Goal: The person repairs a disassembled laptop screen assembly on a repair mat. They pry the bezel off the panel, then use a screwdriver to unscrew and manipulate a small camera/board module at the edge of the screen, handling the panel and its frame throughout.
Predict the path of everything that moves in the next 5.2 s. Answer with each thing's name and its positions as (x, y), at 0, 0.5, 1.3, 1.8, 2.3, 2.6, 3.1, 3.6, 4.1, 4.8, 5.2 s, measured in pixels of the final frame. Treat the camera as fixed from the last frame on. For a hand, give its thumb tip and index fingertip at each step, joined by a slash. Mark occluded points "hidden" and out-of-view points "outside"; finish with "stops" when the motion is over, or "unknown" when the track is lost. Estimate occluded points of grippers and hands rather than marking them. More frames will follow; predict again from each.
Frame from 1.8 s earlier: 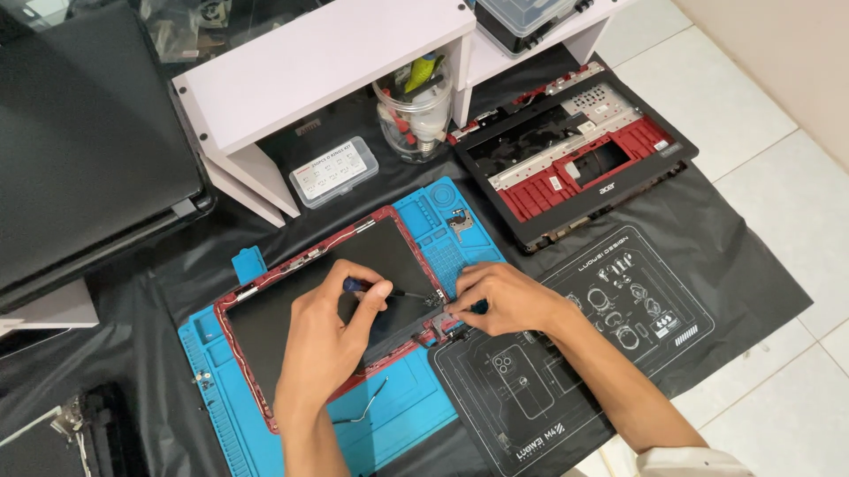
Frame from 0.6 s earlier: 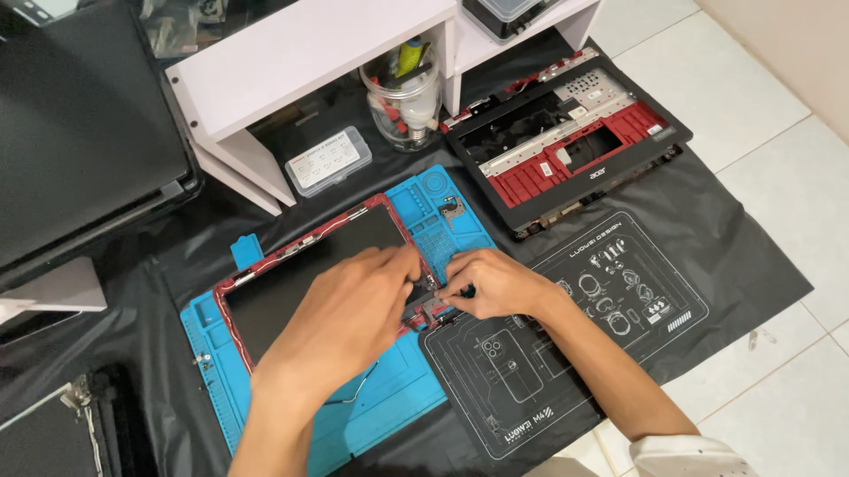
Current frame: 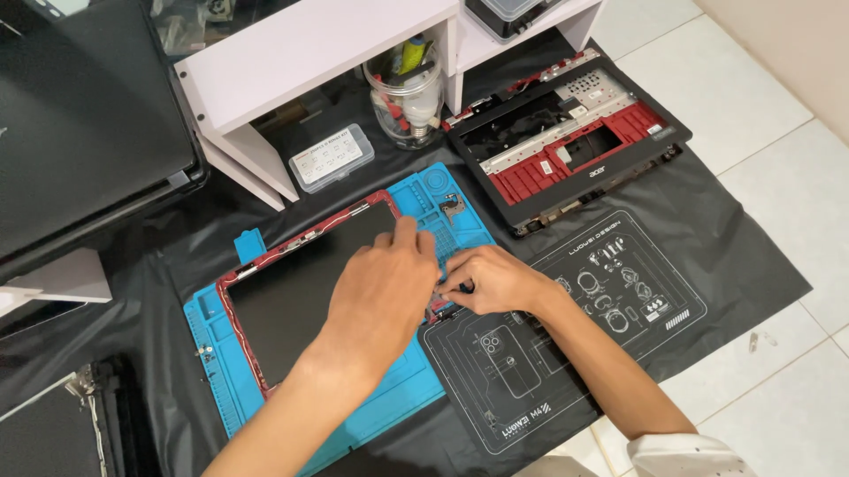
left hand: (405, 289)/(408, 255) (415, 294)/(424, 263) (432, 280)/(431, 265) (417, 271)/(413, 253) (422, 278)/(422, 262) (414, 286)/(413, 273) (408, 276)/(401, 270) (412, 297)/(414, 290) (351, 274)/(345, 271) (350, 281)/(345, 276) (341, 283)/(337, 277)
right hand: (452, 302)/(439, 293) (452, 303)/(444, 296) (464, 295)/(460, 284) (454, 300)/(458, 286) (449, 299)/(453, 289) (448, 301)/(441, 290) (449, 298)/(451, 288) (450, 299)/(454, 289) (434, 293)/(433, 274) (429, 286)/(431, 276) (432, 281)/(431, 276)

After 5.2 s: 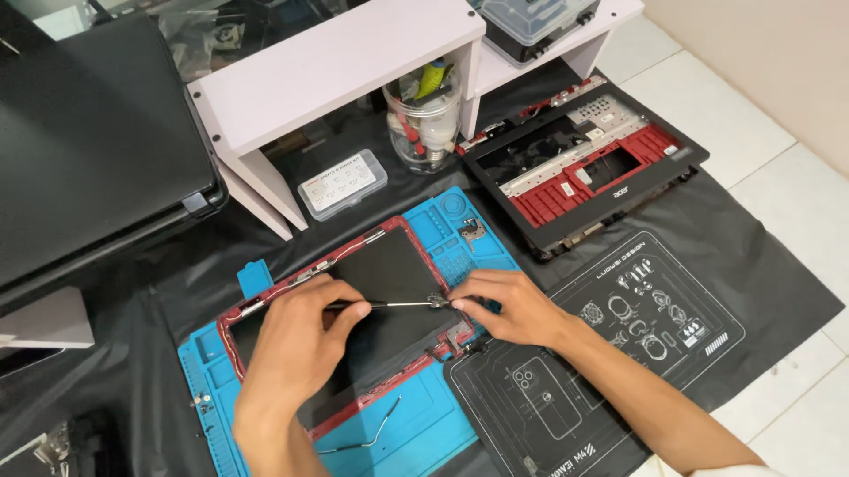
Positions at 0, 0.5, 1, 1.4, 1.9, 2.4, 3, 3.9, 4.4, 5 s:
small screwdriver with dark blue handle: (374, 305) (364, 309) (365, 306) (369, 308) (386, 296) (415, 309) (440, 326) hidden hidden hidden
left hand: (365, 310)/(359, 303) (350, 313)/(345, 304) (351, 309)/(346, 302) (359, 310)/(350, 309) (381, 295)/(364, 292) (440, 303)/(414, 311) (455, 325)/(444, 318) (466, 350)/(467, 314) (466, 332)/(454, 319) (475, 341)/(473, 300)
right hand: (458, 306)/(456, 301) (458, 307)/(457, 299) (458, 304)/(458, 298) (460, 304)/(459, 296) (459, 308)/(459, 298) (475, 318)/(466, 308) (476, 321)/(471, 313) stops

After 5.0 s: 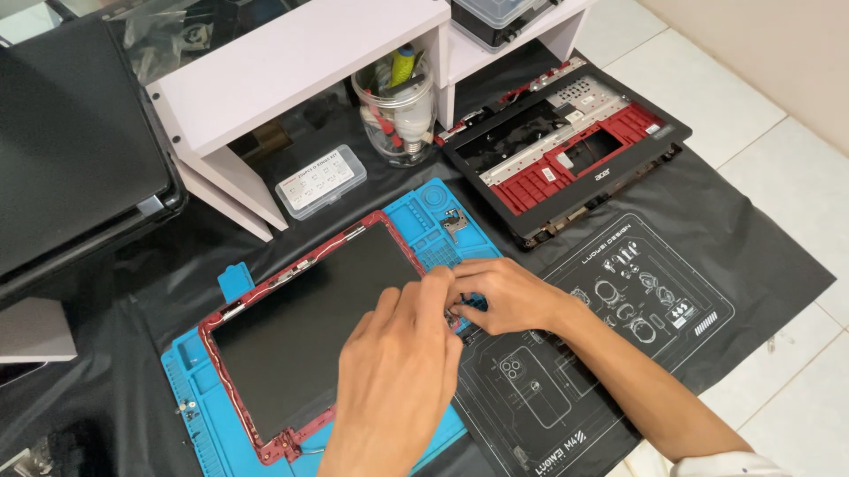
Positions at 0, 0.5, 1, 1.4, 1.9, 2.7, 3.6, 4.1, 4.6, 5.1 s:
small screwdriver with dark blue handle: hidden hidden hidden (431, 315) (387, 323) (383, 319) (355, 316) (357, 314) (361, 311) (366, 309)
left hand: (449, 332)/(443, 289) (445, 323)/(433, 299) (447, 320)/(436, 291) (431, 328)/(418, 326) (378, 316)/(363, 325) (373, 311)/(355, 321) (338, 310)/(320, 325) (339, 308)/(323, 321) (350, 312)/(327, 314) (358, 307)/(332, 317)
right hand: (462, 313)/(453, 306) (461, 311)/(455, 307) (457, 315)/(451, 305) (459, 314)/(455, 306) (460, 323)/(446, 316) (445, 324)/(444, 315) (443, 300)/(443, 297) stops

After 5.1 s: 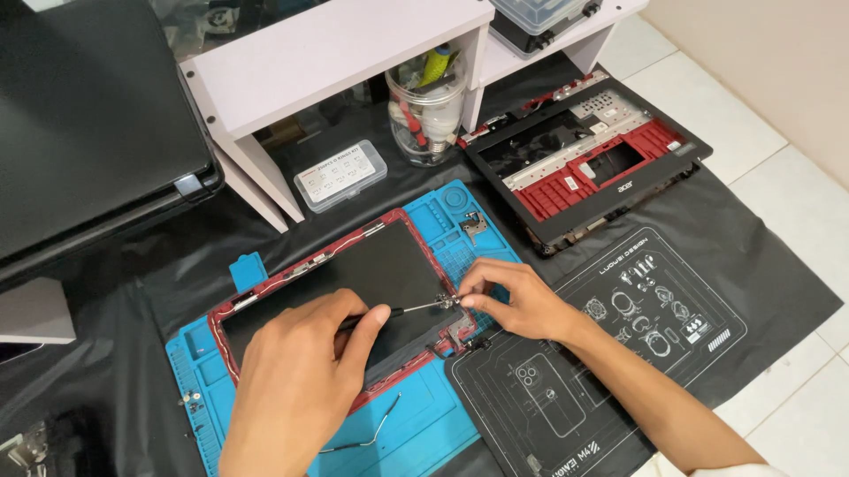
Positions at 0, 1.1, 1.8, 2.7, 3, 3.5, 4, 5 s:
small screwdriver with dark blue handle: (394, 311) (402, 318) (425, 315) hidden hidden hidden hidden hidden
left hand: (387, 310)/(359, 318) (416, 309)/(389, 302) (444, 310)/(415, 307) (444, 321)/(438, 294) (456, 326)/(452, 288) (460, 341)/(457, 305) (459, 327)/(450, 314) (456, 341)/(450, 294)
right hand: (463, 304)/(466, 297) (465, 327)/(452, 306) (467, 330)/(453, 312) (467, 333)/(455, 314) (465, 331)/(455, 313) (466, 334)/(457, 314) (470, 307)/(453, 307) (471, 297)/(454, 290)

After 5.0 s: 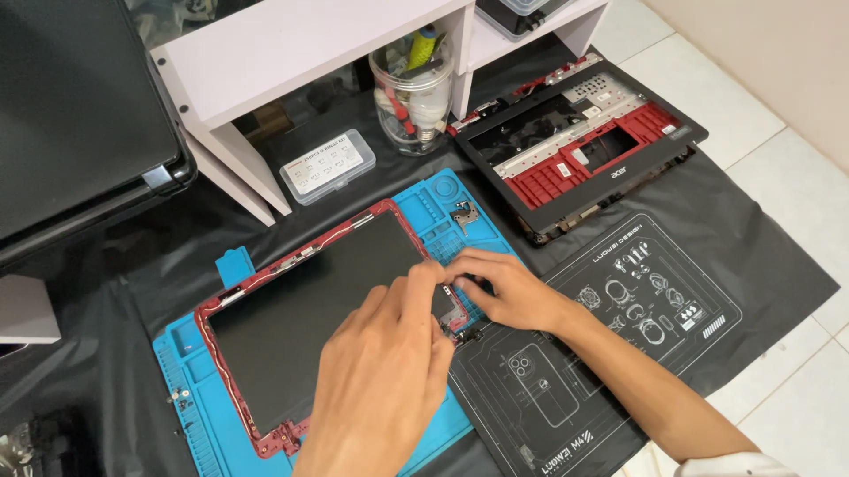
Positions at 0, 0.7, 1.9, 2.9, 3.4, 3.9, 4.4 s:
small screwdriver with dark blue handle: hidden hidden hidden hidden (355, 319) (358, 309) (373, 305)
left hand: (441, 331)/(435, 283) (438, 332)/(434, 281) (431, 310)/(427, 281) (399, 331)/(382, 323) (342, 312)/(328, 318) (347, 300)/(332, 310) (360, 298)/(347, 296)
right hand: (461, 286)/(444, 279) (456, 296)/(446, 280) (454, 307)/(435, 271) (456, 309)/(440, 288) (454, 315)/(435, 293) (446, 314)/(439, 293) (451, 302)/(450, 291)

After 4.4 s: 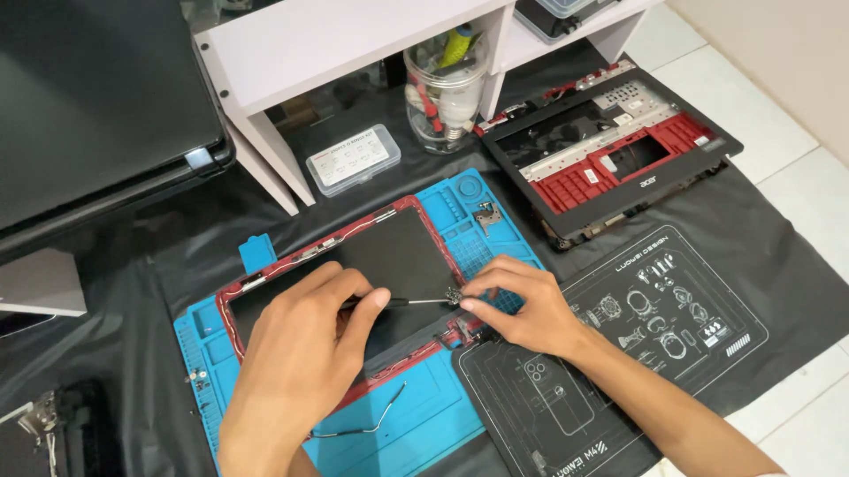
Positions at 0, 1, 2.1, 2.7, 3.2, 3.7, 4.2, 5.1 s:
small screwdriver with dark blue handle: (394, 302) (399, 299) (379, 296) (380, 295) (385, 292) (411, 273) (435, 267) (440, 279)
left hand: (383, 295)/(368, 292) (385, 291)/(371, 291) (357, 293)/(350, 286) (361, 289)/(348, 291) (369, 289)/(365, 269) (409, 261)/(390, 258) (442, 258)/(422, 253) (449, 280)/(433, 274)
right hand: (468, 304)/(468, 293) (469, 301)/(468, 297) (481, 284)/(481, 283) (480, 285)/(478, 283) (476, 285)/(474, 281) (469, 296)/(465, 286) (477, 300)/(465, 272) (475, 297)/(462, 278)

